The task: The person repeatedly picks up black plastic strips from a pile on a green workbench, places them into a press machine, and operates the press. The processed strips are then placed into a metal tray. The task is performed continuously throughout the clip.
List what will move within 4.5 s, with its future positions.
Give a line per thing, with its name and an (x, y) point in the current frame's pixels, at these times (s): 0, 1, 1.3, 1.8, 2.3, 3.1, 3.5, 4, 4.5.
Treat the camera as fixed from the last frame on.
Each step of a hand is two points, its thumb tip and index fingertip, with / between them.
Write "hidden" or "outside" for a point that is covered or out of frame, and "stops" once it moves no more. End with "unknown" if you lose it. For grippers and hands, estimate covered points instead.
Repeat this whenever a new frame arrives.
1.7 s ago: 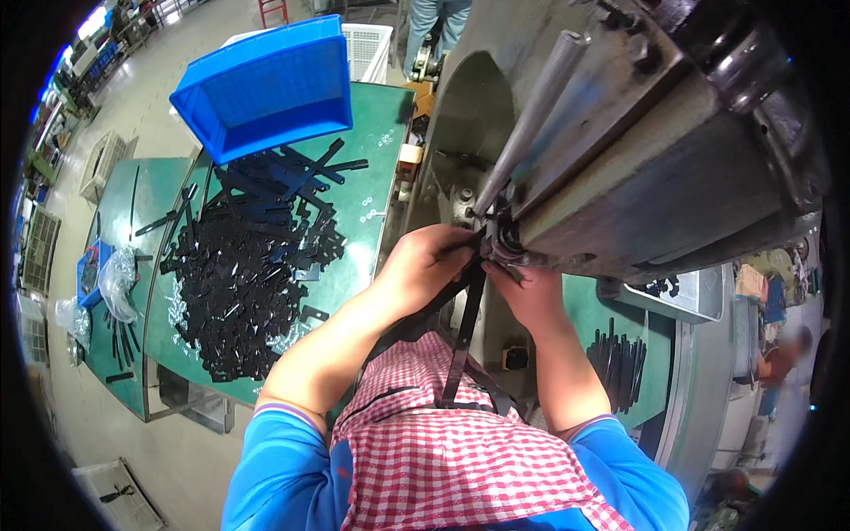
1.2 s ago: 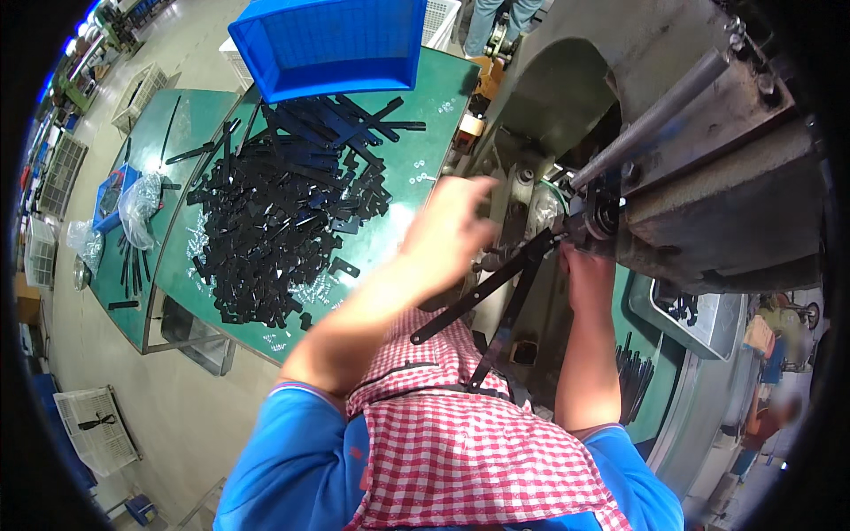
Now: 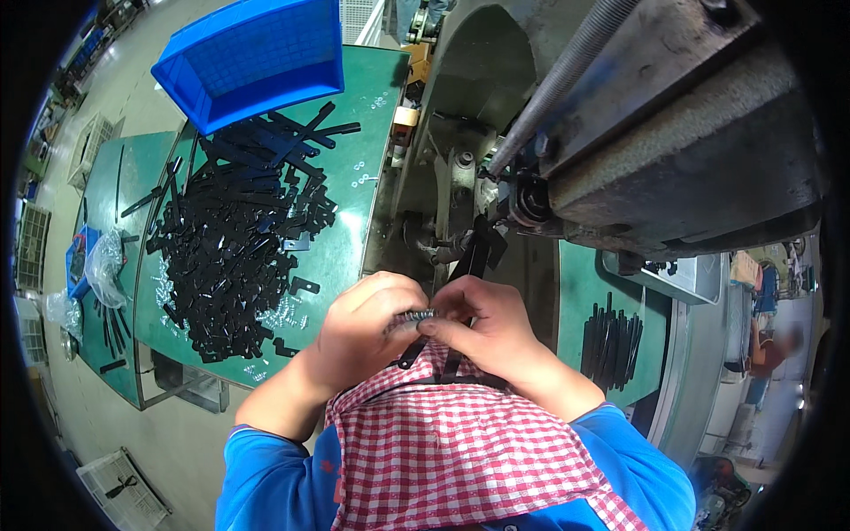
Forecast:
pair of joined black strips: (465, 272) (458, 294) (457, 292) (457, 296) (569, 298) hidden hidden hidden hidden
small silver rivets: (414, 317) (484, 229) (484, 231) hidden hidden hidden hidden hidden hidden
left hand: (422, 325)/(419, 304) (453, 291)/(463, 298) (458, 311)/(452, 323) (452, 316)/(441, 337) (532, 340)/(523, 305) (473, 338)/(465, 321) (234, 242)/(225, 250) (233, 228)/(211, 231) (245, 257)/(248, 256)
right hand: (428, 327)/(436, 308) (481, 241)/(504, 244) (494, 244)/(496, 233) (494, 213)/(502, 196) (585, 319)/(569, 323) (591, 352)/(598, 348) (614, 325)/(609, 331) (566, 288)/(544, 289) (542, 302)/(534, 314)

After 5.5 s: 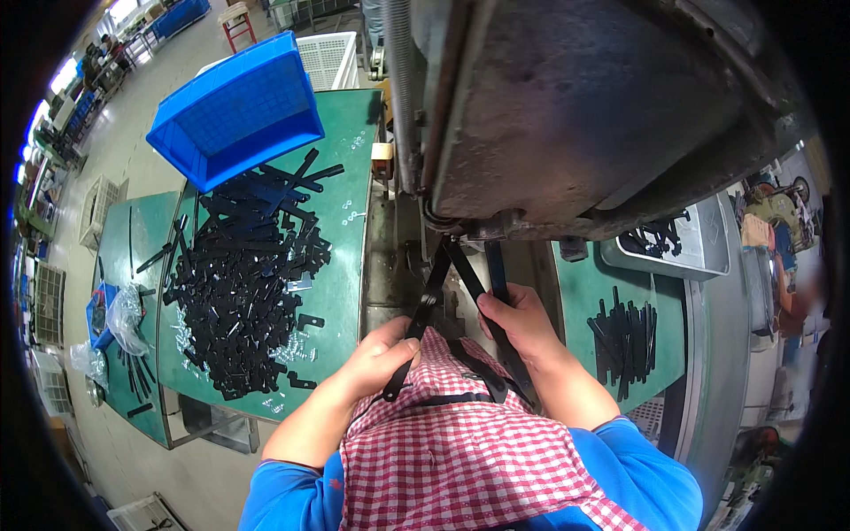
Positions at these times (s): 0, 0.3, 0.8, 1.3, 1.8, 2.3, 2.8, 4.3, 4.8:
black hinged strip: (494, 319) (487, 301) (492, 301) (478, 309) (474, 313) (473, 314) (468, 315) hidden hidden
flat black strip with holes: (421, 319) (447, 314) (466, 308) (453, 319) (448, 319) (445, 320) (442, 326) hidden hidden
black hinged strip: hidden hidden hidden hidden hidden hidden hidden (605, 348) (547, 321)
small black L-shaped bracket: (311, 321) (311, 321) (319, 318) (356, 285) (419, 247) hidden hidden hidden hidden
left hand: (417, 345)/(421, 342) (369, 352)/(372, 352) (311, 314)/(312, 313) (347, 285)/(346, 279) (401, 273)/(409, 258) (419, 262)/(416, 239) (456, 251)/(446, 214) (272, 252)/(272, 237) (317, 283)/(333, 273)
right hand: (480, 299)/(483, 312) (486, 225)/(487, 209) (465, 224)/(463, 201) (478, 217)/(486, 192) (454, 247)/(467, 213) (472, 222)/(481, 208) (468, 242)/(471, 225) (622, 326)/(607, 321) (561, 288)/(543, 286)

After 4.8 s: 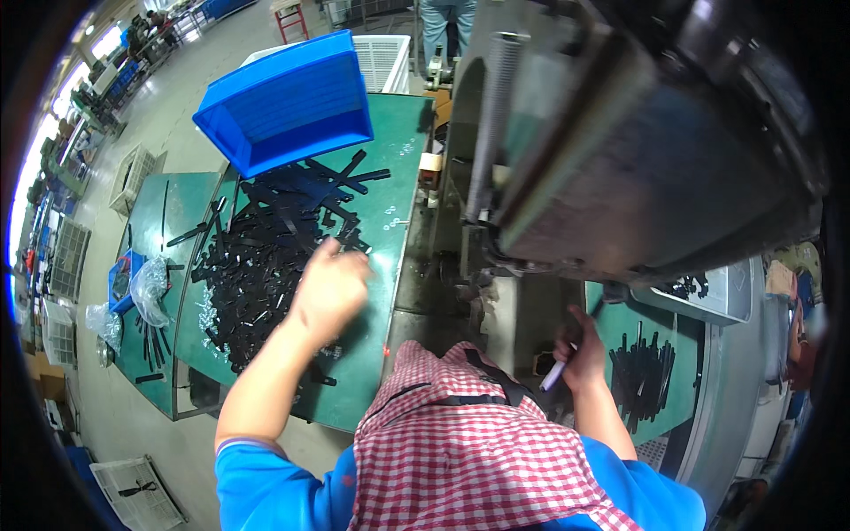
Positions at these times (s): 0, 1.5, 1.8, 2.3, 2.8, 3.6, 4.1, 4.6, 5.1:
black hinged strip: (571, 348) (525, 342) (509, 337) (522, 314) (509, 331) (507, 336) (504, 331) stops
flat black strip with holes: hidden (418, 310) (444, 324) (482, 328) (467, 338) (465, 355) (479, 340) (476, 375) (476, 375)
small black L-shaped bracket: (323, 378) (323, 378) (323, 378) (319, 379) (349, 343) hidden hidden hidden hidden
small silver rivets: hidden hidden hidden hidden hidden hidden (326, 341) (365, 332) (452, 345)
left hand: (352, 287)/(369, 279) (369, 328)/(350, 344) (394, 379)/(381, 375) (324, 386)/(299, 384) (353, 355)/(340, 335) (502, 256)/(491, 232) (330, 345)/(322, 334) (379, 343)/(366, 317) (452, 358)/(440, 340)
right hand: (589, 317)/(571, 313) (510, 300)/(494, 344) (511, 302)/(490, 336) (531, 206)/(521, 201) (523, 222)/(517, 215) (516, 245)/(523, 224) (509, 243)/(507, 221) (492, 354)/(484, 337) (459, 356)/(463, 346)

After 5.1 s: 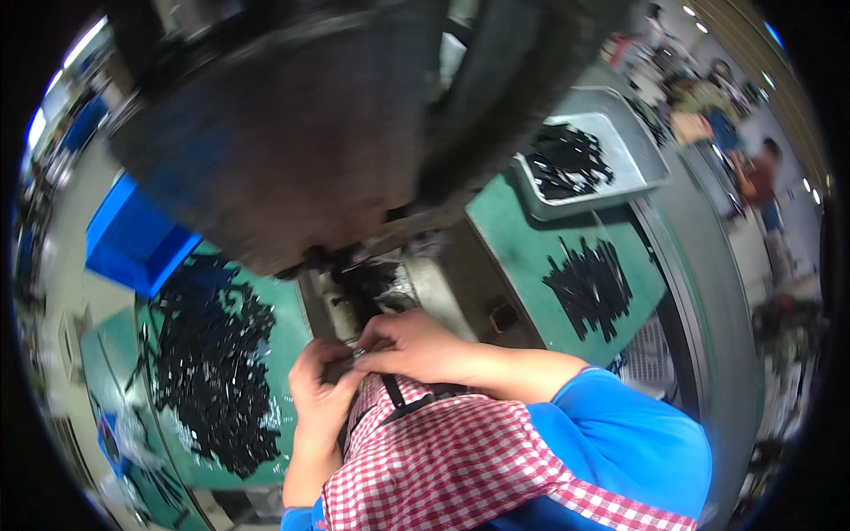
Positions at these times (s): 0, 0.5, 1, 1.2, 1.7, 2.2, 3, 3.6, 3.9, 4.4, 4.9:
black hinged strip: (372, 331) (372, 331) (372, 331) (372, 331) (393, 337) (393, 340) (398, 345) (458, 298) (595, 161) hidden hidden
flat black strip with holes: (392, 386) (392, 386) (392, 386) (392, 386) (376, 341) (369, 347) (363, 356) (429, 317) (600, 178) hidden hidden
small silver rivets: (356, 356) (342, 374) (357, 364) (316, 337) hidden hidden hidden hidden hidden hidden hidden
left hand: (363, 368)/(346, 356) (336, 379)/(339, 370) (338, 371)/(348, 359) (324, 338)/(331, 316) (384, 315)/(395, 316) (384, 318)/(391, 326) (375, 324)/(379, 336) (412, 324)/(413, 319) (502, 356)/(496, 342) (524, 380)/(512, 376) (535, 362)/(524, 357)
right hand: (361, 363)/(367, 353) (364, 374)/(360, 361) (378, 365)/(380, 351) (381, 278)/(385, 263) (370, 265)/(369, 251) (369, 274)/(369, 262) (363, 242)/(366, 233) (456, 335)/(447, 344) (597, 192)/(593, 186) (634, 255)/(640, 251) (623, 288)/(629, 285)

